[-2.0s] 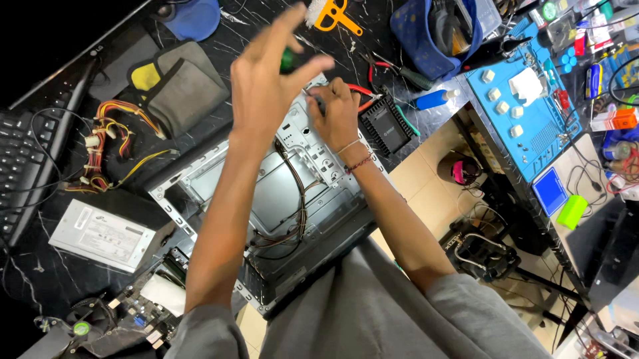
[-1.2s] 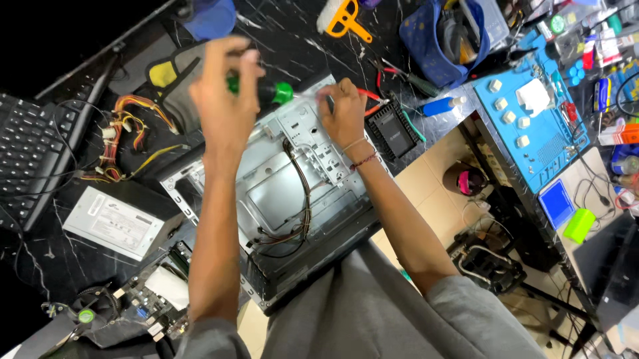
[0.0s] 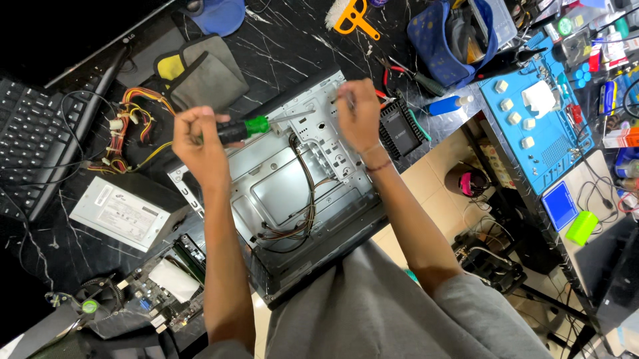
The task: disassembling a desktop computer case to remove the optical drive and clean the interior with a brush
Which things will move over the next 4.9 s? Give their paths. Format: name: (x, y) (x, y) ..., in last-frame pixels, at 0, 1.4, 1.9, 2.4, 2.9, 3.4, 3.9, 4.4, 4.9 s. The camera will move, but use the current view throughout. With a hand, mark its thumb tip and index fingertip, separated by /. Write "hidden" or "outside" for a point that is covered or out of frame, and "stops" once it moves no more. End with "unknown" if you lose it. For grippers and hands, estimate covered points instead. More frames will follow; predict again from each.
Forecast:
green and black screwdriver: (250, 127) (386, 234) (446, 292) (523, 279) (561, 244) (541, 222) (553, 215) (550, 218) (551, 223)
left hand: (207, 109)/(210, 112) (358, 220)/(361, 224) (429, 270)/(431, 274) (516, 258)/(513, 262) (554, 227)/(552, 231) (534, 206)/(530, 210) (549, 205)/(540, 207) (546, 209)/(538, 211) (547, 214)/(538, 215)
right hand: (341, 94)/(340, 94) (456, 216)/(457, 183) (544, 285)/(534, 283) (598, 274)/(591, 281) (626, 244)/(612, 234) (567, 217)/(565, 215) (573, 220)/(573, 216) (576, 227)/(584, 217) (578, 236)/(588, 226)

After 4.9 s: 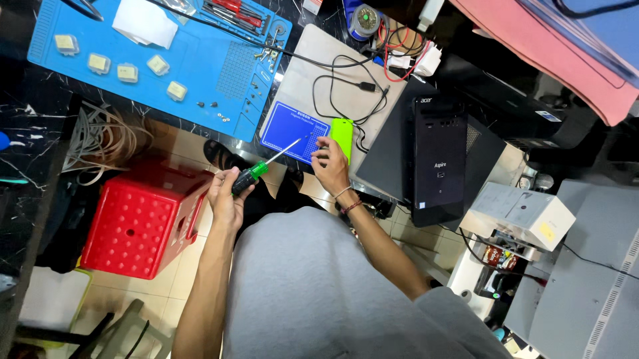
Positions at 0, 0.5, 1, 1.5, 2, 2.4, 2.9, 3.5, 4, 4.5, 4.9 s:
green and black screwdriver: (258, 171) (243, 196) (148, 284) outside outside outside outside outside outside outside outside
left hand: (235, 168)/(232, 173) (218, 197)/(216, 203) (127, 297)/(125, 297) outside outside outside outside outside outside outside outside
right hand: (313, 159)/(319, 140) (311, 151)/(308, 153) (161, 263)/(162, 264) outside outside outside outside outside outside outside outside

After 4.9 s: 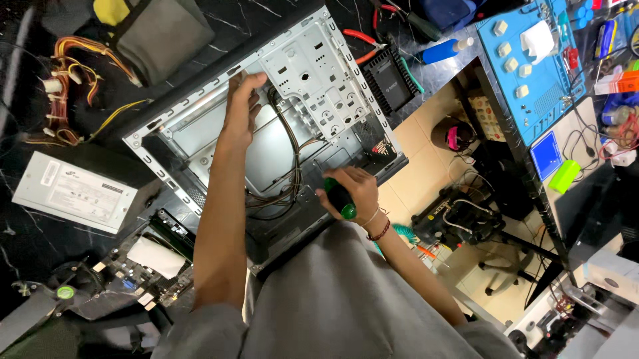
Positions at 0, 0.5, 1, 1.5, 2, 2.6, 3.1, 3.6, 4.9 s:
green and black screwdriver: (335, 191) (335, 192) (353, 194) (373, 186) (365, 180) (358, 173) (359, 173) (357, 174) (354, 170)
left hand: (268, 71)/(240, 72) (270, 69)/(247, 68) (254, 76)/(249, 73) (254, 77)/(247, 73) (250, 83)/(230, 81) (250, 84)/(230, 81) (250, 85)/(229, 85) (237, 86)/(235, 89) (253, 82)/(242, 84)
right hand: (317, 190)/(323, 179) (320, 191)/(326, 179) (339, 190)/(338, 175) (357, 185)/(355, 172) (349, 179)/(348, 168) (343, 175)/(346, 164) (341, 175)/(345, 164) (342, 174)/(346, 163) (340, 170)/(344, 158)

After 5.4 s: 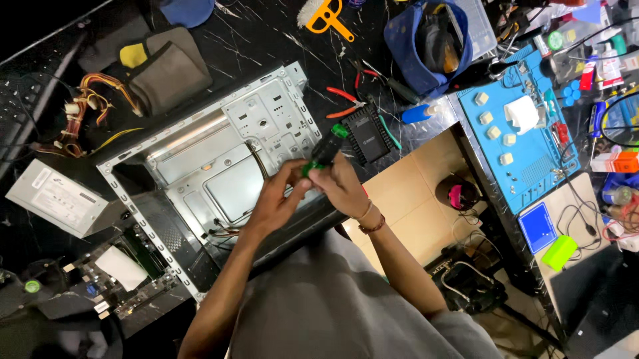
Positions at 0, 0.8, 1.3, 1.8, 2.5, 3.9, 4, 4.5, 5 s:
green and black screwdriver: (319, 160) (291, 104) (272, 89) (266, 87) (259, 90) (262, 94) (264, 93) (289, 105) (302, 151)
grey metal optical drive: (270, 88) (270, 88) (273, 87) (289, 81) (301, 78) (328, 63) (341, 61) (359, 76) (369, 144)
left hand: (307, 182)/(309, 163) (288, 88)/(301, 90) (269, 78)/(278, 76) (266, 83)/(275, 80) (257, 87)/(266, 84) (261, 90)/(270, 87) (263, 89)/(272, 86) (290, 74)/(300, 94) (332, 162)/(316, 150)
right hand: (311, 172)/(310, 158) (305, 144)/(302, 132) (306, 54)/(285, 70) (324, 46)/(308, 64) (345, 38)/(321, 56) (381, 31)/(355, 46) (400, 27)/(370, 43) (442, 59)/(396, 67) (431, 161)/(421, 124)

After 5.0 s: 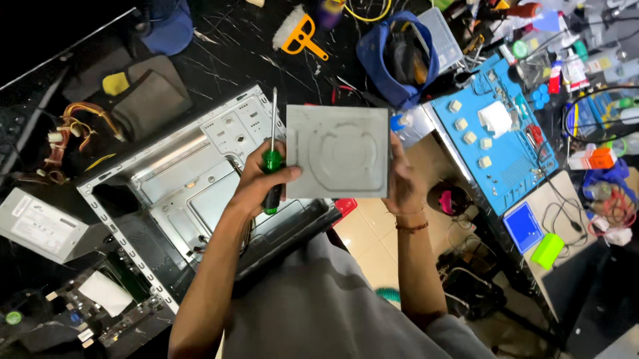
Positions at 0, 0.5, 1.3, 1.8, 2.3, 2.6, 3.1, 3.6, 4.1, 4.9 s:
green and black screwdriver: (273, 162) (344, 203) (329, 174) (339, 172) stops
grey metal optical drive: (337, 152) (399, 220) (434, 197) (414, 192) (405, 200) (400, 223) (398, 224) (392, 222) (395, 244) (400, 257)
teal toothbrush: (365, 144) (365, 144) (365, 144) (365, 144) (365, 144) (365, 144) (392, 151) (450, 241) (412, 284) (427, 289)
left hand: (301, 171)/(286, 160) (346, 202)/(350, 193) (339, 179)/(321, 171) (367, 198)/(383, 184) (370, 188)/(386, 185) (366, 202)/(373, 204) (367, 204)/(365, 209) (365, 197)/(369, 201) (378, 213)/(384, 214) (386, 228)/(387, 225)
right hand: (397, 165)/(387, 130) (428, 252)/(426, 211) (469, 220)/(463, 187) (440, 222)/(433, 192) (433, 235)/(430, 214) (396, 164)/(397, 153) (398, 169)/(398, 170) (447, 267)/(443, 262) (413, 319)/(413, 313) (415, 318)/(418, 311)

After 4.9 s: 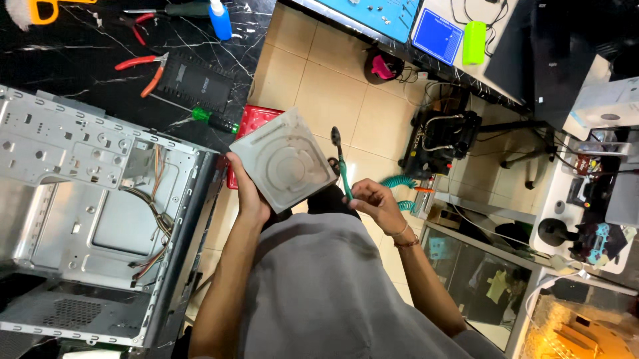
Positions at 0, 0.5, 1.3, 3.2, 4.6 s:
grey metal optical drive: (283, 161) (290, 113) (266, 38) (230, 30) (230, 30)
teal toothbrush: (343, 170) (332, 79) outside (237, 26) (237, 26)
left hand: (233, 143)/(257, 138) (231, 94)/(261, 94) (215, 27)/(239, 56) (213, 26)/(219, 15) (181, 237)/(142, 208)
right hand: (349, 203)/(349, 194) (352, 117)/(347, 108) (296, 7)/(291, 11) (255, 51)/(229, 39) (145, 187)/(97, 234)

